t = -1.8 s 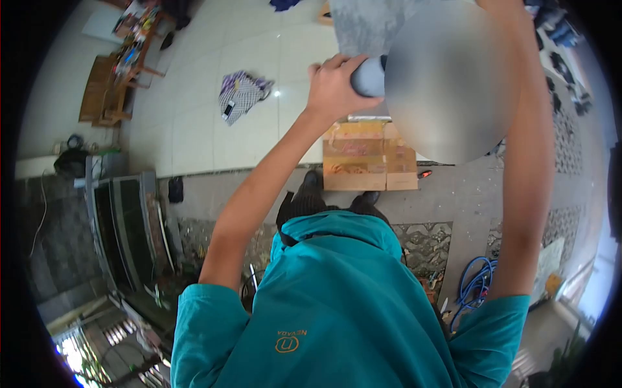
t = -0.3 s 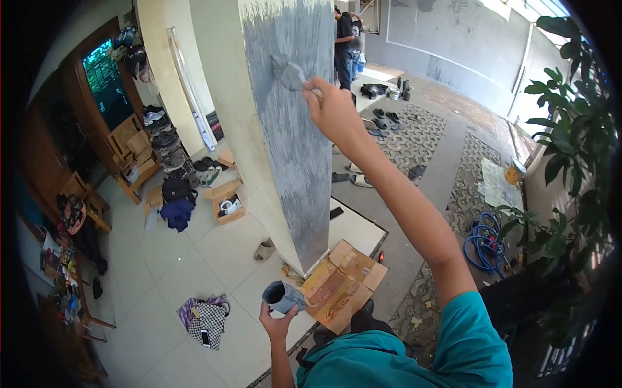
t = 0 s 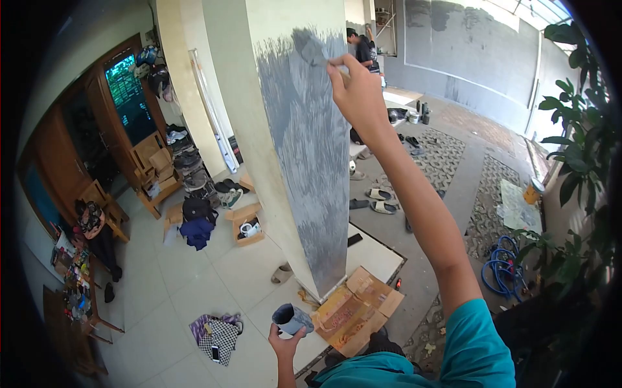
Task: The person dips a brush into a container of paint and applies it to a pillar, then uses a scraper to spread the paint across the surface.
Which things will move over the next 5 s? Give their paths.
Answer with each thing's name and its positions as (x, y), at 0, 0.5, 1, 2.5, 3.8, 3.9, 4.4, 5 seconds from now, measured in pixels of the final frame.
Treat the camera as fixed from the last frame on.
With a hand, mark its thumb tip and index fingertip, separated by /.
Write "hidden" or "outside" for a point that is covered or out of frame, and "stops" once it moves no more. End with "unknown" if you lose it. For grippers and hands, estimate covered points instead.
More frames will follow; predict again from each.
gray paint cup: (291, 319) (312, 300) (343, 279) (310, 304) (346, 283) (345, 287) (341, 293) (331, 302)
paintbrush with red-tipped handle: (320, 56) (323, 83) (320, 47) (318, 96) hidden hidden hidden hidden
left hand: (304, 328)/(286, 319) (327, 305)/(308, 299) (358, 282)/(339, 281) (326, 310)/(307, 307) (361, 286)/(342, 285) (359, 290)/(340, 288) (355, 296)/(337, 294) (345, 306)/(326, 305)
right hand: (331, 70)/(334, 67) (333, 103)/(334, 99) (333, 70)/(332, 59) (329, 112)/(332, 114) (358, 9)/(353, 6) (351, 17)/(346, 15) (356, 75)/(353, 73) (371, 18)/(373, 22)

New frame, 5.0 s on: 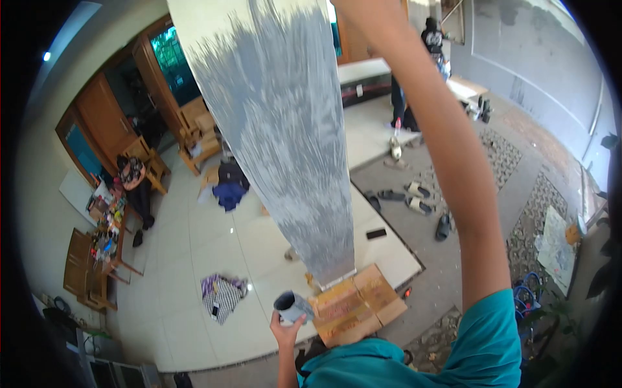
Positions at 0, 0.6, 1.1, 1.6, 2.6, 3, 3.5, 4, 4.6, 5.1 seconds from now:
gray paint cup: (292, 307) (276, 299) (272, 298) (291, 301) (309, 291) (288, 285) (295, 279) (296, 291) (308, 290) (329, 291)
paintbrush with red-tipped handle: hidden outside (343, 34) (341, 25) outside (313, 93) (299, 251) (289, 263) (343, 266) (385, 278)
left hand: (303, 316)/(287, 307) (286, 309)/(272, 297) (283, 308)/(269, 296) (302, 309)/(287, 298) (321, 302)/(304, 292) (298, 296)/(277, 280) (299, 294)/(284, 269) (291, 301)/(289, 281) (313, 305)/(301, 279) (324, 305)/(324, 279)
right hand: outside outside (358, 50)/(360, 44) (358, 45)/(359, 38) outside (325, 111)/(336, 96) (272, 283)/(292, 264) (271, 304)/(279, 282) (352, 286)/(357, 279) (396, 281)/(404, 272)

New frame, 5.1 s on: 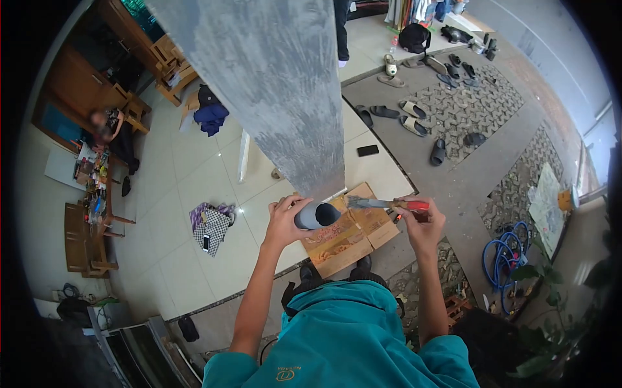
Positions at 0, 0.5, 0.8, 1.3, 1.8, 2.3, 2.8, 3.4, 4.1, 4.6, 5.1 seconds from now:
gray paint cup: (317, 216) (337, 218) (349, 210) (327, 216) (283, 219) (283, 214) (304, 206) (325, 197) (321, 202) (330, 200) (329, 197)
paintbrush with red-tipped handle: (384, 204) (383, 202) (391, 195) (358, 190) (314, 199) (329, 205) (345, 197) (366, 191) (362, 197) (364, 190) (370, 179)
left hand: (311, 233)/(311, 201) (335, 235)/(332, 204) (348, 228)/(344, 196) (334, 234)/(320, 203) (286, 239)/(277, 206) (280, 234)/(282, 197) (301, 227)/(307, 189) (321, 220)/(331, 179) (316, 227)/(325, 183) (320, 223)/(332, 183) (327, 221)/(329, 181)
right hand: (397, 208)/(406, 199) (390, 205)/(395, 194) (395, 196)/(399, 184) (364, 185)/(369, 174) (319, 198)/(324, 186) (331, 211)/(338, 194) (343, 205)/(350, 189) (362, 201)/(366, 186) (355, 206)/(361, 189) (358, 194)/(364, 181) (366, 180)/(372, 165)

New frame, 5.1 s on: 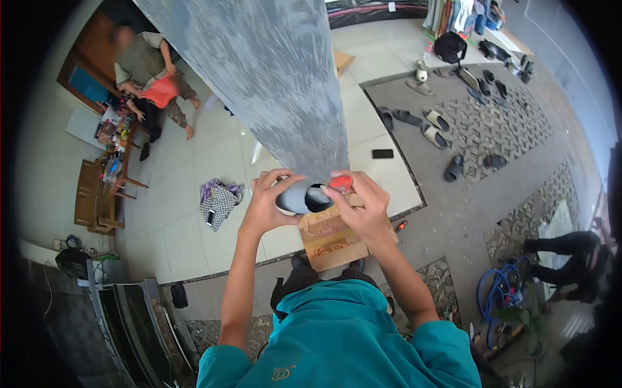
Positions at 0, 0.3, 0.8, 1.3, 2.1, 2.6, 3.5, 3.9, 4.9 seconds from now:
gray paint cup: (302, 197) (299, 200) (305, 199) (313, 198) (294, 245) (285, 278) (270, 226) (292, 187) (273, 187)
paintbrush with red-tipped handle: (331, 188) (345, 182) (353, 179) (361, 181) (339, 242) (329, 287) (298, 236) (309, 170) hidden
left hand: (298, 220)/(304, 182) (297, 219)/(297, 183) (307, 219)/(301, 182) (316, 213)/(307, 182) (296, 262)/(290, 228) (286, 292)/(283, 263) (277, 241)/(262, 212) (300, 205)/(280, 177) (281, 203)/(266, 178)
right hand: (328, 189)/(335, 175) (361, 169)/(367, 160) (382, 160)/(378, 160) (388, 162)/(394, 154) (373, 240)/(385, 228) (357, 299)/(372, 290) (301, 258)/(302, 249) (316, 183)/(309, 178) unknown

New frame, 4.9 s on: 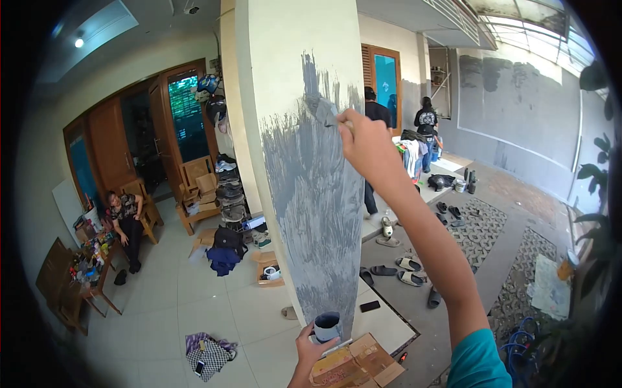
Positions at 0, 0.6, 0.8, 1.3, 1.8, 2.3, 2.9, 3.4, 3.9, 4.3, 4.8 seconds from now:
gray paint cup: (327, 328) (320, 334) (324, 334) (320, 336) (324, 338) (305, 350) (294, 348) (306, 352) (307, 355) (305, 352) (348, 341)
paintbrush with red-tipped handle: (333, 116) (327, 135) (335, 138) (312, 91) (325, 90) (306, 112) (304, 100) (313, 120) (307, 170) (306, 67) (316, 160)
left hand: (336, 338)/(318, 323) (330, 346)/(313, 330) (334, 345)/(315, 329) (330, 347)/(311, 332) (332, 351)/(312, 333) (311, 363)/(296, 343) (302, 362)/(289, 341) (312, 366)/(299, 345) (312, 368)/(299, 347) (314, 365)/(299, 345) (356, 353)/(336, 335)
right hand: (343, 127)/(343, 120) (338, 152)/(339, 146) (349, 155)/(350, 147) (321, 108)/(325, 101) (342, 108)/(344, 107) (311, 130)/(323, 121) (308, 117)/(318, 115) (324, 142)/(332, 137) (318, 185)/(324, 178) (313, 88)/(319, 85) (331, 179)/(332, 171)

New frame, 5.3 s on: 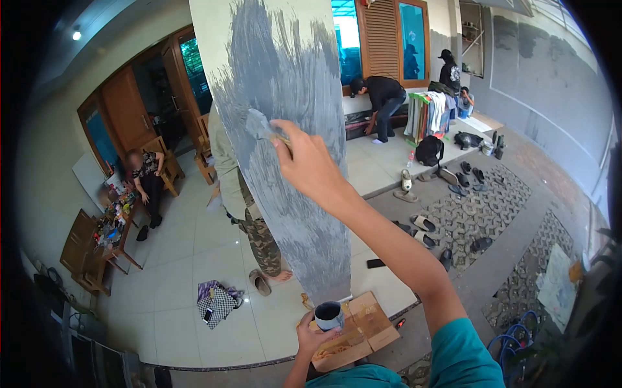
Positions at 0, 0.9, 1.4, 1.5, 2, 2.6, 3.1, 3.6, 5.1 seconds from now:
gray paint cup: (328, 316) (307, 321) (306, 318) (309, 319) (314, 319) (309, 319) (306, 320) (304, 319) (309, 286)
paintbrush with red-tipped handle: (264, 129) (237, 48) (241, 116) (243, 111) (229, 94) (203, 53) (201, 53) (198, 74) (338, 268)
left hand: (337, 328)/(321, 311) (313, 334)/(300, 312) (313, 331)/(298, 310) (315, 333)/(300, 311) (322, 331)/(305, 311) (316, 331)/(300, 311) (313, 334)/(297, 312) (310, 333)/(294, 311) (319, 297)/(297, 279)
right hand: (279, 142)/(280, 129) (254, 63)/(257, 59) (258, 144)/(256, 125) (257, 132)/(259, 120) (248, 130)/(244, 117) (223, 83)/(221, 74) (215, 84)/(220, 77) (219, 108)/(220, 99) (345, 277)/(346, 274)

